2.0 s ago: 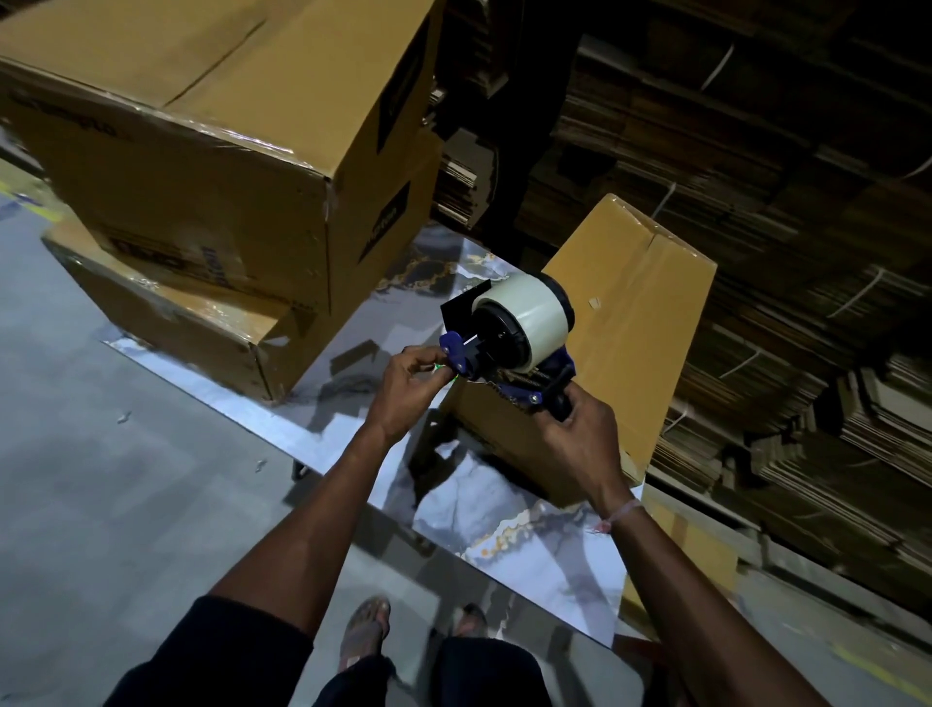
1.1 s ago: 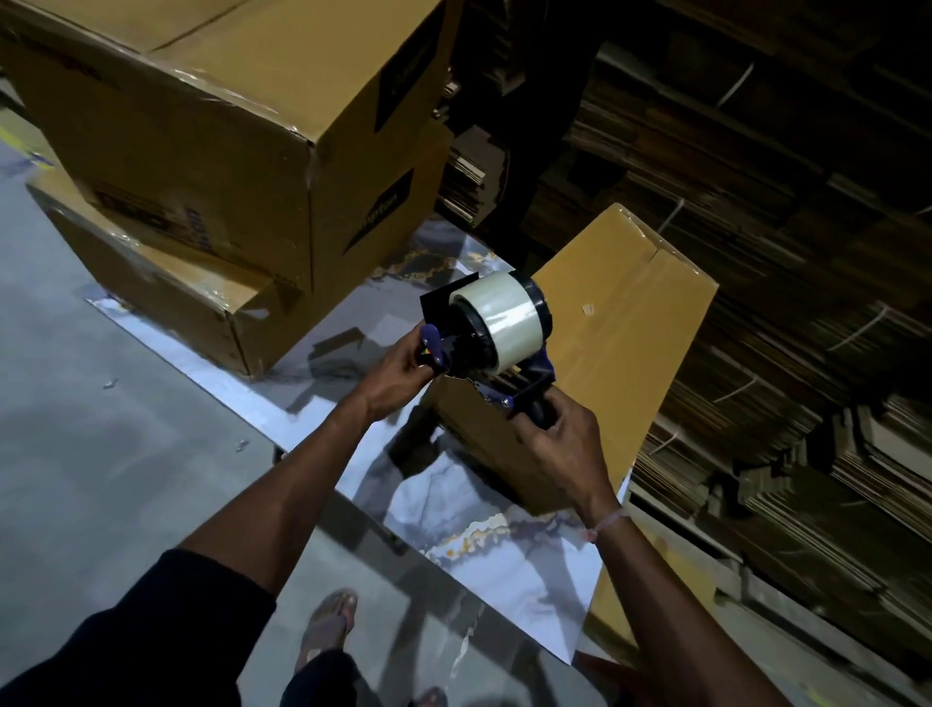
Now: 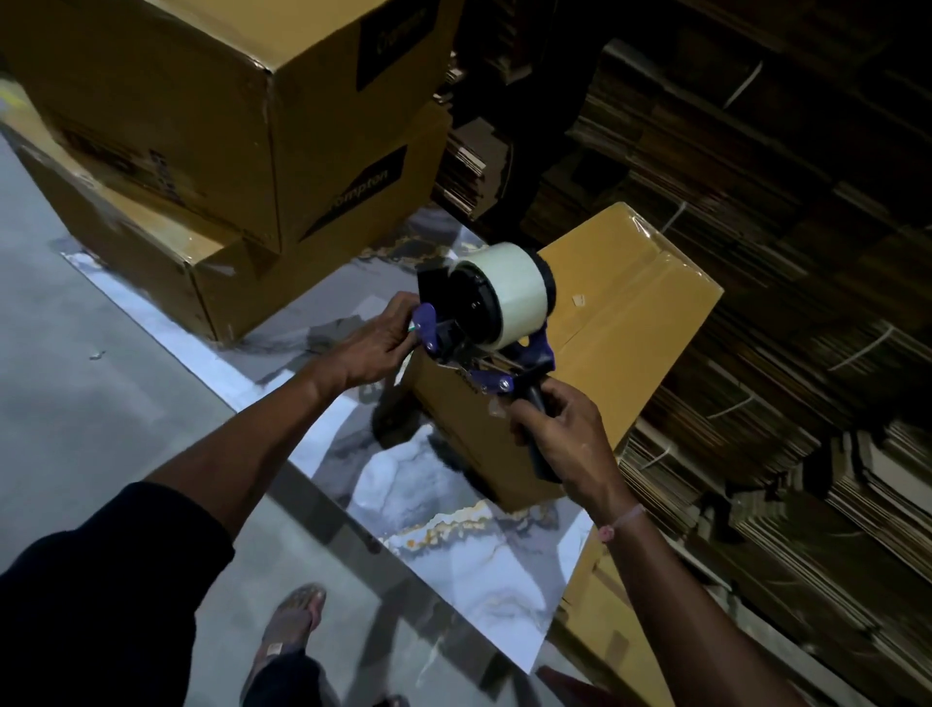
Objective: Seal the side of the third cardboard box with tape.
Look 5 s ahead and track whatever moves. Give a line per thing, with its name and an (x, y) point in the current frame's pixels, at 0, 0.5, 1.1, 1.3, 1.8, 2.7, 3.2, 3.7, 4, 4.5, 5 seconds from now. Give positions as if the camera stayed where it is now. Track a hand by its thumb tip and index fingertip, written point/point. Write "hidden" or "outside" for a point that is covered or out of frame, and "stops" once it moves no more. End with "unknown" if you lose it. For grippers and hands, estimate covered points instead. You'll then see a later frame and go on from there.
blue tape dispenser with clear tape roll: (489, 321) (505, 346) (496, 342) (490, 349) (542, 404) (550, 413) (514, 366) (497, 356) (520, 406) (539, 443) (578, 486)
narrow brown Crompton cardboard box: (582, 347) (582, 347) (582, 347) (582, 347) (582, 347) (592, 348) (581, 330) (575, 323) stops
left hand: (435, 328)/(434, 311) (435, 333)/(441, 308) (426, 337)/(439, 311) (424, 336)/(438, 308) (433, 335)/(451, 332) (488, 306)/(488, 304) (464, 273)/(464, 269) (469, 271)/(464, 265) stops
right hand: (513, 404)/(515, 410) (529, 424)/(531, 423) (524, 421)/(528, 423) (524, 424)/(526, 422) (578, 480)/(588, 488) (580, 490)/(598, 506) (537, 445)/(555, 460) (526, 431)/(529, 426) (557, 478)/(554, 462) (583, 515)/(580, 503) (607, 563)/(613, 532)

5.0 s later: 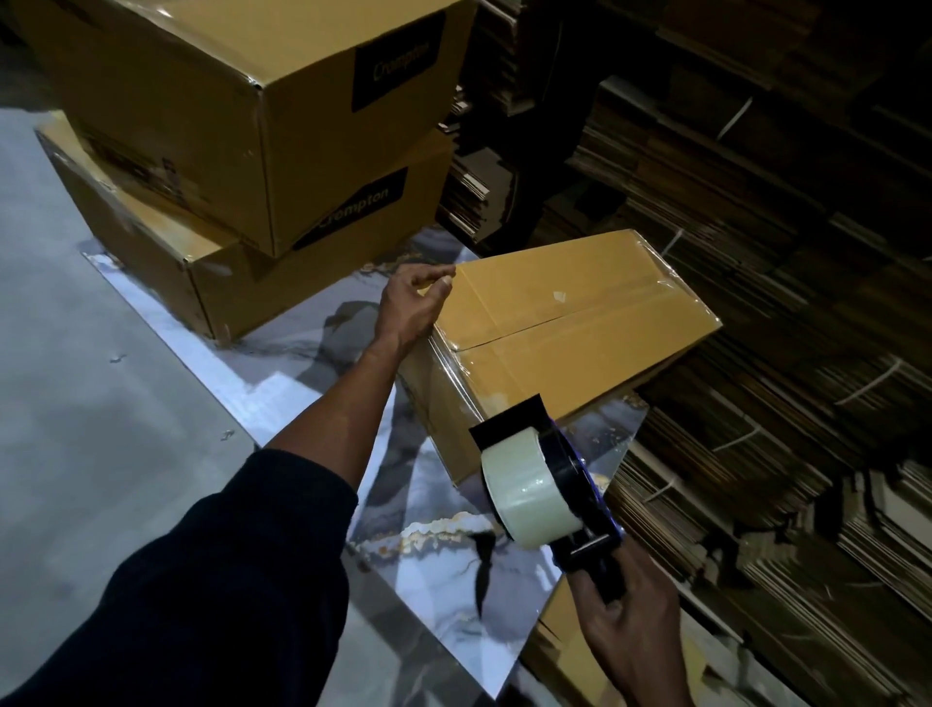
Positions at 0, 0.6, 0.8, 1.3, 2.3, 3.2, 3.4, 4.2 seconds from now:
blue tape dispenser with clear tape roll: (542, 493) (557, 516) (551, 528) (541, 507) (533, 496) (518, 535) (516, 542) (494, 551)
left hand: (447, 280)/(452, 271) (450, 281)/(454, 271) (450, 281)/(455, 271) (494, 305)/(482, 299) (545, 381)/(555, 345) (540, 373)/(550, 344) (537, 369)/(541, 347) (518, 425)/(524, 359)
right hand: (569, 575)/(571, 540) (578, 591)/(580, 550) (564, 587)/(562, 565) (556, 565)/(550, 552) (575, 545)/(579, 542) (456, 572)/(472, 602) (452, 562)/(463, 591) (497, 497)/(510, 532)

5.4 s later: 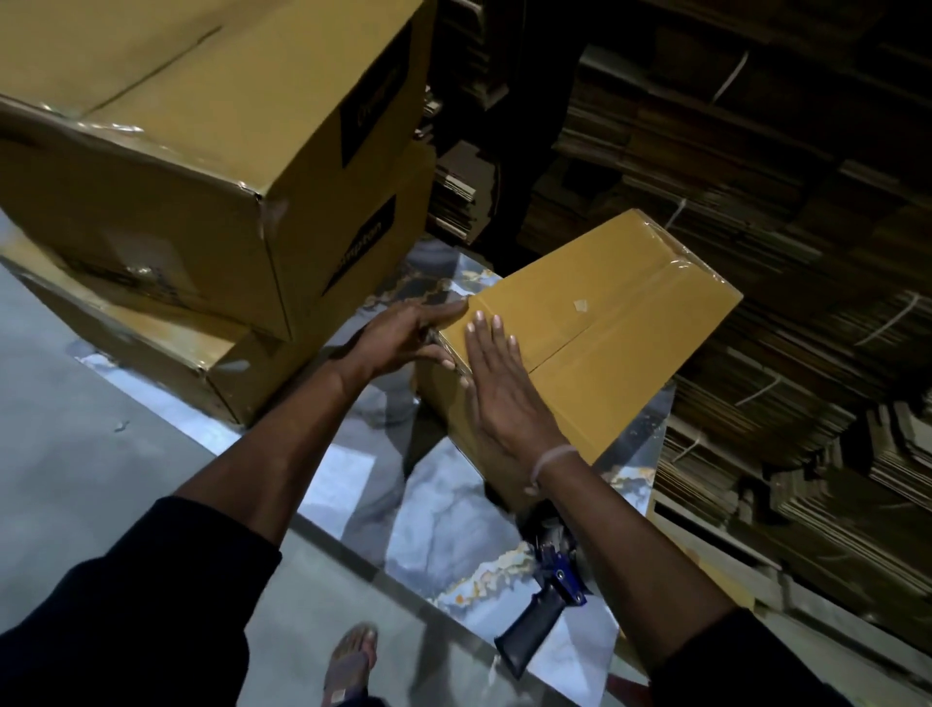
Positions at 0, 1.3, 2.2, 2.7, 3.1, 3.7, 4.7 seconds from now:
narrow brown Crompton cardboard box: (575, 350) (575, 350) (575, 350) (535, 331) (538, 326) (525, 347) (585, 296)
left hand: (449, 364)/(465, 301) (407, 374)/(433, 332) (514, 299)/(504, 259) (524, 274)/(516, 241) (486, 292)/(481, 253) (423, 335)/(437, 318) (420, 255)/(479, 279)
right hand: (468, 372)/(477, 323) (512, 442)/(527, 397) (567, 341)/(596, 317) (602, 304)/(641, 295) (596, 372)/(636, 355) (576, 442)/(597, 415) (769, 428)/(705, 380)

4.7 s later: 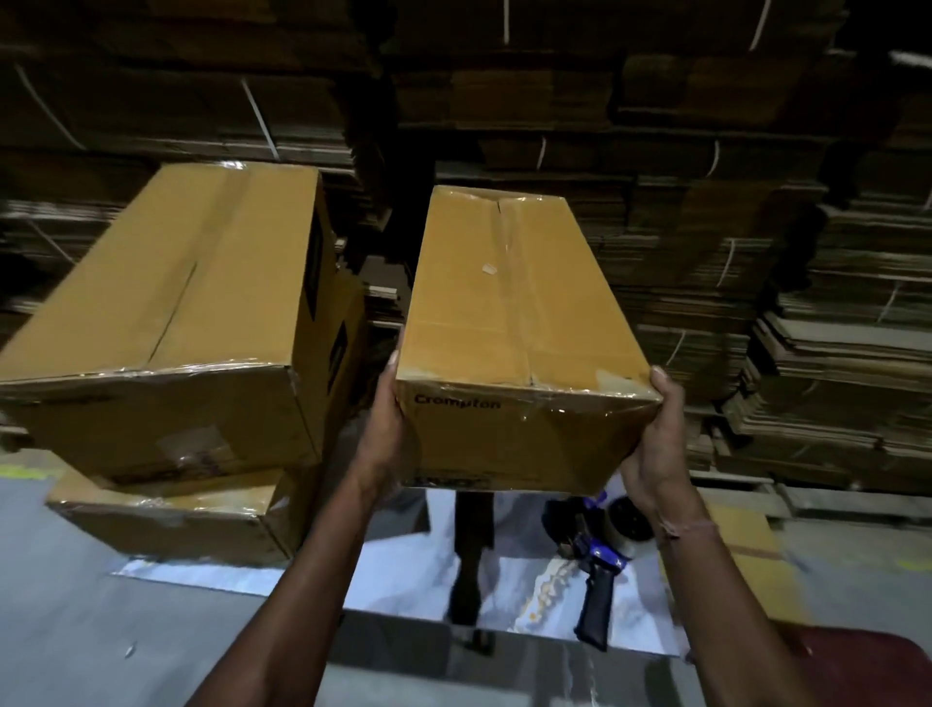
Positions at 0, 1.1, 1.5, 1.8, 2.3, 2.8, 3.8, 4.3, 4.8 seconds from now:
blue tape dispenser with clear tape roll: (603, 545) (603, 545) hidden hidden hidden hidden (608, 530) (598, 441) (586, 389)
narrow brown Crompton cardboard box: (517, 338) (317, 168) (188, 195) (196, 198) (172, 199) (166, 201) (329, 265) stops
left hand: (406, 359)/(450, 358) outside/(112, 105) outside outside outside (198, 311)/(52, 283) (534, 547)/(521, 504) (484, 527)/(480, 495) (471, 517)/(459, 484)
right hand: (653, 371)/(610, 359) (514, 87)/(441, 123) (339, 88)/(289, 139) (341, 101)/(293, 147) (321, 100)/(268, 150) (353, 204)/(317, 220) (581, 555)/(610, 562) (579, 464)/(596, 463) (575, 410)/(594, 410)

